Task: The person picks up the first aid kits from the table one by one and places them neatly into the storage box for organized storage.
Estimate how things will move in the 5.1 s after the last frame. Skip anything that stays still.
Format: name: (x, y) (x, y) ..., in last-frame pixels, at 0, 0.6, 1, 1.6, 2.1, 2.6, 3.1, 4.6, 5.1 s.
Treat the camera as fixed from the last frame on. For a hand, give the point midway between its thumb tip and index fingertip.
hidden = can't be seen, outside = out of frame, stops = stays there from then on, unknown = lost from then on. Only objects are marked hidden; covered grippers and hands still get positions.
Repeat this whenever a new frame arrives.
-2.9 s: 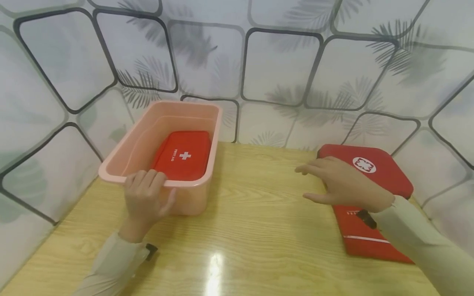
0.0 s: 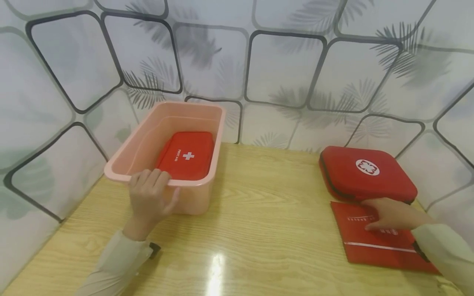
flat red zip pouch with white stripe: (381, 234) (374, 243) (374, 242) (373, 242) (373, 242) (370, 236) (348, 224) (290, 159) (258, 134)
right hand: (360, 217) (350, 220) (351, 218) (358, 223) (360, 223) (361, 216) (349, 206) (302, 138) (275, 107)

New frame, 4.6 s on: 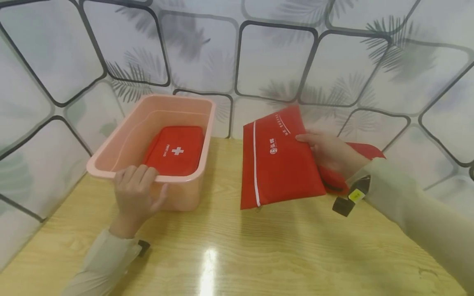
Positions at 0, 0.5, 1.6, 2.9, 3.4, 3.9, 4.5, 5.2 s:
flat red zip pouch with white stripe: (278, 158) (246, 131) (159, 124) (164, 147) (174, 149) stops
right hand: (293, 136) (265, 103) (177, 95) (178, 124) (206, 124) (175, 115) (197, 132) (274, 132)

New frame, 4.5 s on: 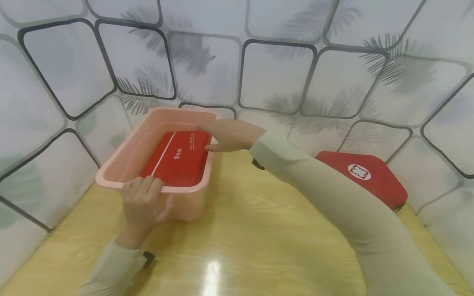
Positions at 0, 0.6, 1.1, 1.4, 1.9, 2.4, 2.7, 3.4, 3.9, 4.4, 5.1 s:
red hard first aid case with round white emblem: (361, 177) (361, 177) (361, 177) (361, 177) (361, 177) (360, 177) (358, 178) (348, 178) stops
right hand: (201, 141) (276, 142) (327, 151) (347, 157) (374, 165) (390, 177) (388, 180) (371, 182) (380, 182) (379, 184) (376, 184)

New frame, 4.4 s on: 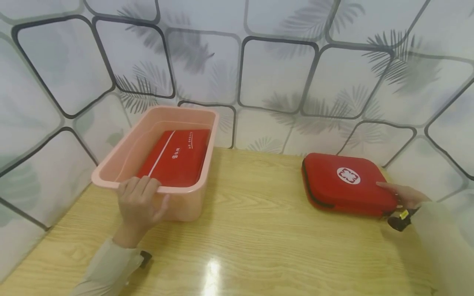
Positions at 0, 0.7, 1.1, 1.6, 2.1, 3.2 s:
red hard first aid case with round white emblem: (348, 183) (349, 183) (348, 183) (343, 184) (337, 182) (335, 183)
right hand: (382, 185) (379, 187) (382, 185) (376, 188) (371, 186) (371, 189)

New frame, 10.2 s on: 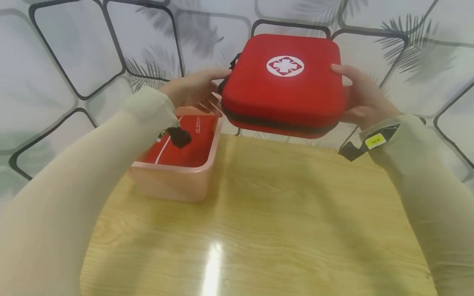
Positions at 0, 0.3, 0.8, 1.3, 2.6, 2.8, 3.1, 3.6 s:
red hard first aid case with round white emblem: (284, 82) (259, 79) (201, 83) (167, 94) (164, 122) (167, 125) stops
left hand: (231, 85) (216, 76) (163, 69) (128, 80) (137, 106) (141, 111) (141, 114) (138, 119)

